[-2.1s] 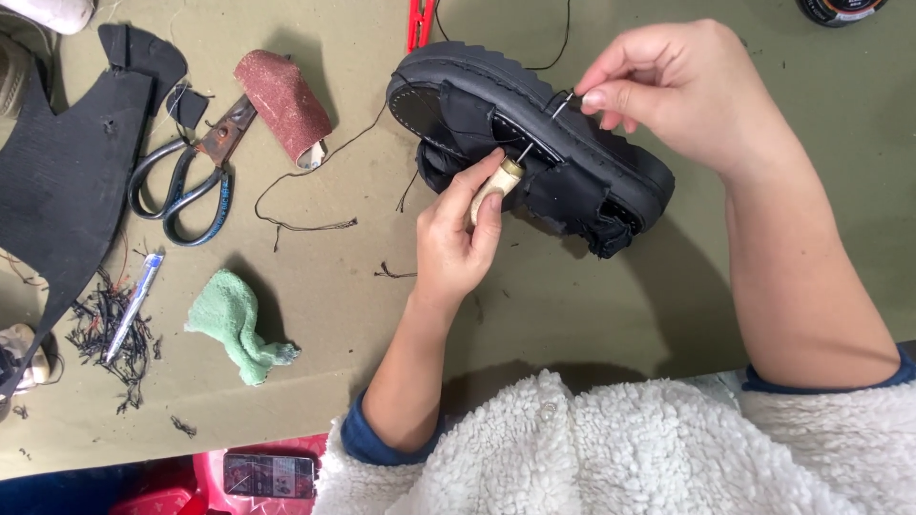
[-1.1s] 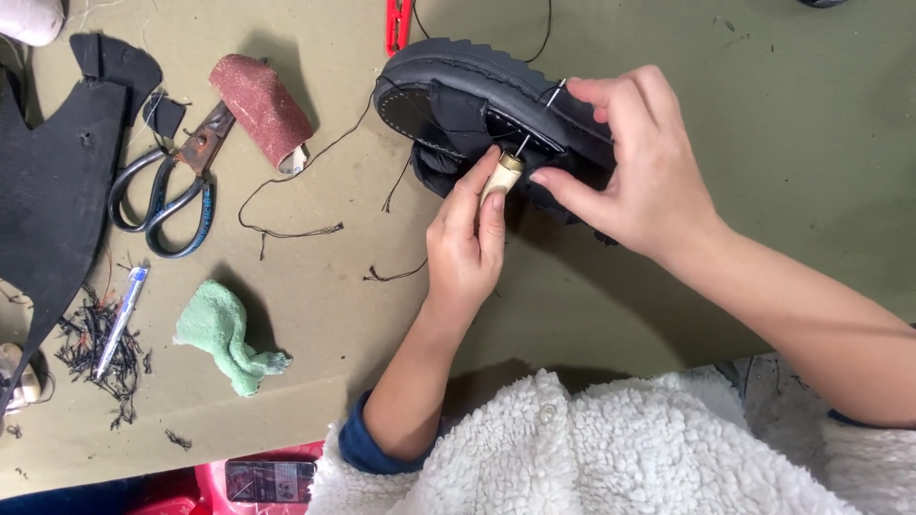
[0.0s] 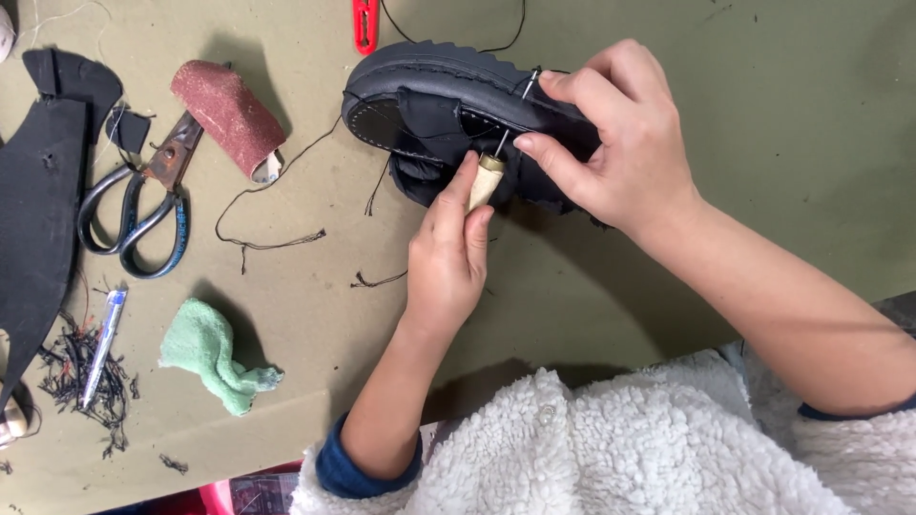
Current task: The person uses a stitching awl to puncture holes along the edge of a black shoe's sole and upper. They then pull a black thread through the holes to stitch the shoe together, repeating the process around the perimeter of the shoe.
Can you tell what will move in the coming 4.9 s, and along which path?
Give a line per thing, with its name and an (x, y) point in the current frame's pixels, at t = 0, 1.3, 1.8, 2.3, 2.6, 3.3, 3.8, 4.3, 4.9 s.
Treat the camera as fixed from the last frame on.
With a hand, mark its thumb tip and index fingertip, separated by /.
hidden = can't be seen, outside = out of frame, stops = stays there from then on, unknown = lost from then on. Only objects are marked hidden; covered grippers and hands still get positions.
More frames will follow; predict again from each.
black sandal: (479, 126) (488, 133) (486, 137) (484, 139) (486, 138) (488, 141) (498, 110) (498, 121) (499, 125)
wooden-handled stitching awl: (488, 173) (486, 191) (481, 197) (481, 204) (480, 203) (478, 211) (461, 211) (453, 211) (437, 215)
black thread: (524, 80) (538, 80) (543, 81) (551, 71) (555, 69) (557, 76) hidden hidden hidden
left hand: (481, 212)/(469, 164) (483, 230)/(466, 182) (479, 235)/(465, 186) (468, 238)/(472, 193) (473, 239)/(462, 191) (477, 247)/(461, 202) (453, 247)/(444, 204) (442, 242)/(436, 202) (422, 252)/(416, 207)
right hand: (522, 136)/(549, 85) (525, 136)/(538, 99) (524, 139)/(537, 106) (526, 136)/(536, 104) (528, 137)/(542, 103) (529, 132)/(545, 102) (544, 98)/(556, 67) (539, 117)/(548, 85) (540, 117)/(550, 84)

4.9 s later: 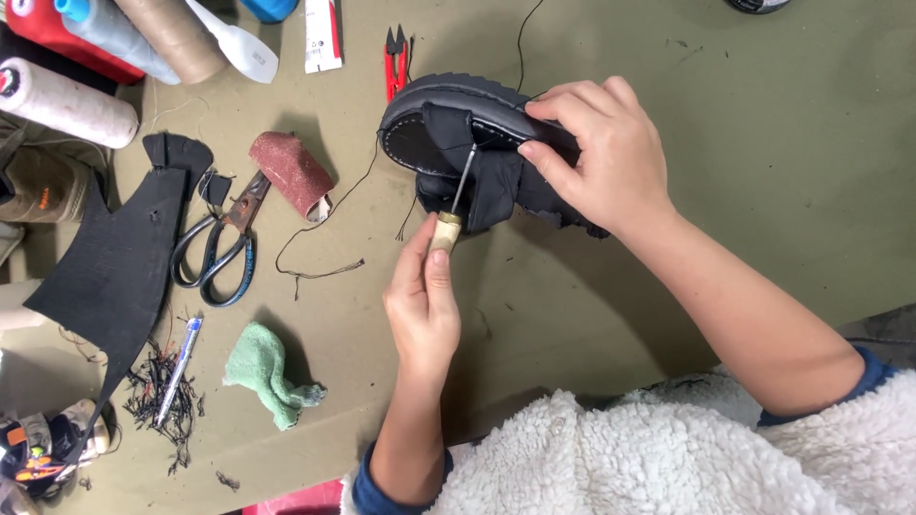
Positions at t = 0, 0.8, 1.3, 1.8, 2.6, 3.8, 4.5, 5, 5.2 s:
black sandal: (494, 150) (494, 151) (493, 153) (494, 150) (497, 153) (495, 164) (495, 183) (494, 181) (501, 180)
wooden-handled stitching awl: (448, 226) (451, 226) (449, 212) (452, 213) (454, 218) hidden (343, 167) stops
black thread: hidden hidden hidden (485, 149) (506, 155) (364, 300) (429, 269) (446, 240) (531, 126)
left hand: (435, 255)/(431, 222) (439, 244)/(445, 222) (453, 234)/(439, 205) (455, 235)/(442, 205) (455, 236)/(449, 210) (86, 478)/(95, 485) (382, 162)/(371, 129) (383, 157)/(380, 124) (385, 157)/(382, 123)
right hand: (526, 141)/(532, 115) (523, 146)/(532, 118) (523, 149)/(532, 120) (525, 149)/(533, 123) (526, 149)/(535, 121) (524, 165)/(531, 137) (539, 151)/(524, 149) (536, 121)/(540, 127) (552, 108)/(556, 122)

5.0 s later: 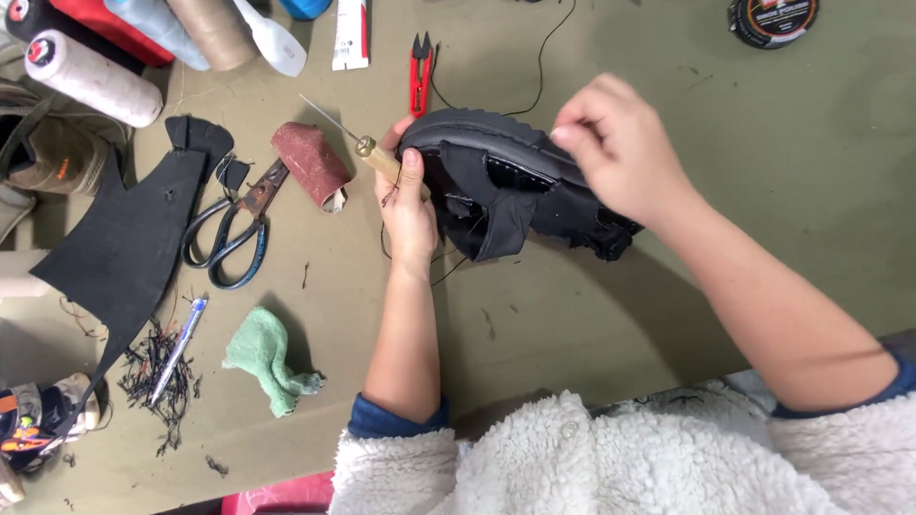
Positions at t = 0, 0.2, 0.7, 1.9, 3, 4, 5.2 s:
black sandal: (515, 183) (522, 184) (515, 183) (517, 179) (527, 185) (533, 189) (539, 188)
wooden-handled stitching awl: (372, 152) (376, 154) (375, 152) (377, 145) (387, 137) stops
black thread: (465, 236) (556, 133) (499, 200) (556, 136) (559, 154) (568, 141) (719, 202)
left hand: (413, 152)/(410, 121) (414, 151)/(412, 120) (415, 151)/(413, 120) (418, 144)/(416, 115) (429, 146)/(428, 117) stops
right hand: (561, 129)/(564, 135) (577, 118)/(580, 132) (551, 156)/(550, 141) (556, 130)/(566, 145) (574, 117)/(576, 156) (596, 104)/(604, 86) outside

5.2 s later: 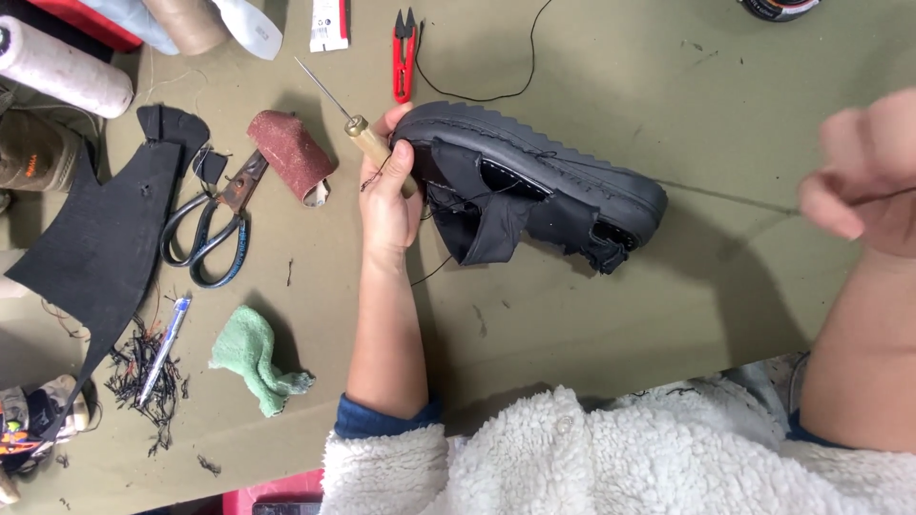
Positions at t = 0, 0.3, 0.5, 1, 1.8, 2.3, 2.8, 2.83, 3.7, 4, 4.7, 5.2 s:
black sandal: (524, 183) (525, 183) (526, 183) (498, 175) (500, 164) (497, 169) (497, 167) (498, 168) (502, 166) (501, 169) (503, 187) (544, 198)
wooden-handled stitching awl: (362, 133) (364, 132) (362, 134) (347, 207) (405, 277) (426, 238) (432, 219) (432, 219) (370, 228) (256, 245) (274, 212) (110, 376)
black thread: (716, 195) (725, 233) (725, 233) (461, 197) (476, 265) (444, 262) (500, 227) (500, 226) (485, 211) (475, 188) (391, 207) (353, 254)
left hand: (407, 145)/(406, 110) (408, 145)/(407, 110) (407, 144)/(407, 109) (388, 181)/(386, 173) (470, 264)/(474, 272) (471, 245)/(466, 262) (474, 243)/(470, 256) (474, 243)/(469, 257) (424, 245)/(424, 245) (271, 224)/(264, 201) (319, 209)/(296, 180) (168, 363)/(158, 342)
right hand: outside (786, 142)/(769, 115) (664, 134)/(687, 69) (506, 207)/(556, 130) (508, 198)/(558, 135) (506, 198)/(554, 139) (508, 196)/(555, 144) (508, 197)/(555, 145) (511, 192)/(566, 151) (509, 198)/(564, 151) (529, 211)/(551, 133) (597, 185)/(606, 200)

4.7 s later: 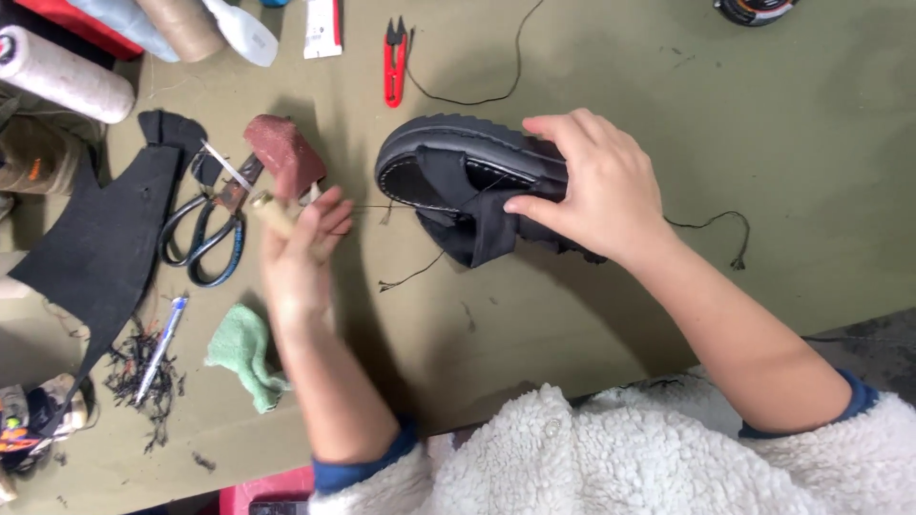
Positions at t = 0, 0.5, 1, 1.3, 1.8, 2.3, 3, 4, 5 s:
black sandal: (490, 186) (530, 197) (541, 199) (544, 194) (536, 191) (528, 193) (517, 172) stops
wooden-handled stitching awl: (269, 212) (107, 371) (492, 242) (529, 244) (523, 244) (521, 242) (499, 247) (505, 197) (516, 203)
black thread: (384, 207) (347, 253) (347, 253) (596, 204) (578, 172) (594, 150) (705, 154) stops
left hand: (313, 209)/(290, 181) (164, 358)/(154, 338) (510, 241)/(503, 190) (542, 239)/(543, 207) (541, 235)/(537, 206) (525, 235)/(531, 210) (514, 240)/(518, 222) (508, 209)/(491, 195) (519, 211)/(497, 208)
right hand: (515, 209)/(535, 133) (579, 183)/(591, 199) (599, 203)/(597, 194) (616, 195)/(610, 201) (586, 174)/(585, 174) (634, 131)/(636, 144) (555, 257)/(550, 195) (568, 242)/(541, 229) (567, 242)/(543, 228)

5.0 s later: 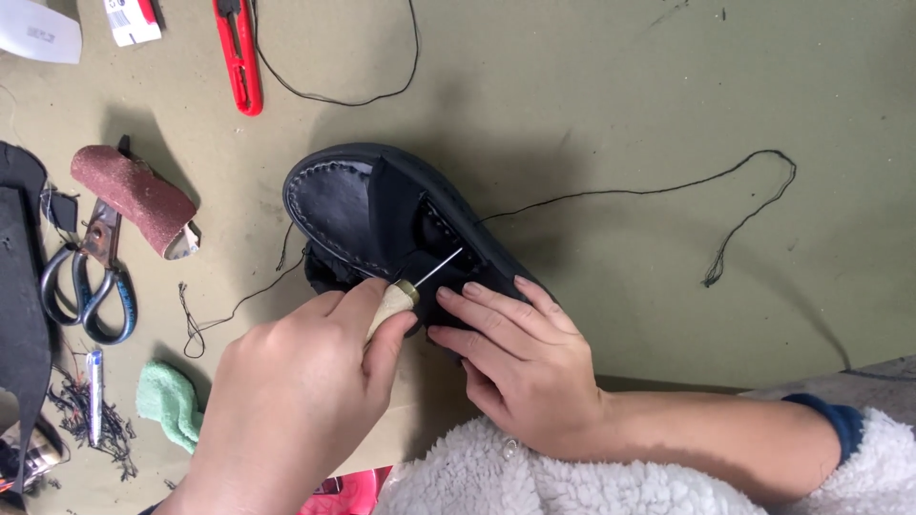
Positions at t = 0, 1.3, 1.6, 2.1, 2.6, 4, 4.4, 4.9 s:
wooden-handled stitching awl: (398, 298) (404, 296) (407, 296) (411, 291) (414, 287) (396, 288) stops
black thread: (673, 187) (673, 187) (673, 187) (673, 187) (673, 187) (521, 172) (560, 102) (545, 122)
left hand: (399, 317)/(374, 306) (409, 317)/(385, 287) (412, 317)/(389, 282) (416, 313)/(394, 282) (418, 307)/(397, 291) (407, 303)/(391, 269) (400, 308)/(386, 274) (397, 309)/(387, 276)
right hand: (468, 347)/(434, 333) (474, 350)/(434, 340) (474, 351)/(435, 339) (475, 350)/(435, 340) (472, 350)/(433, 339) (509, 207)/(491, 193) (558, 106)/(559, 140) (535, 140)/(527, 143)

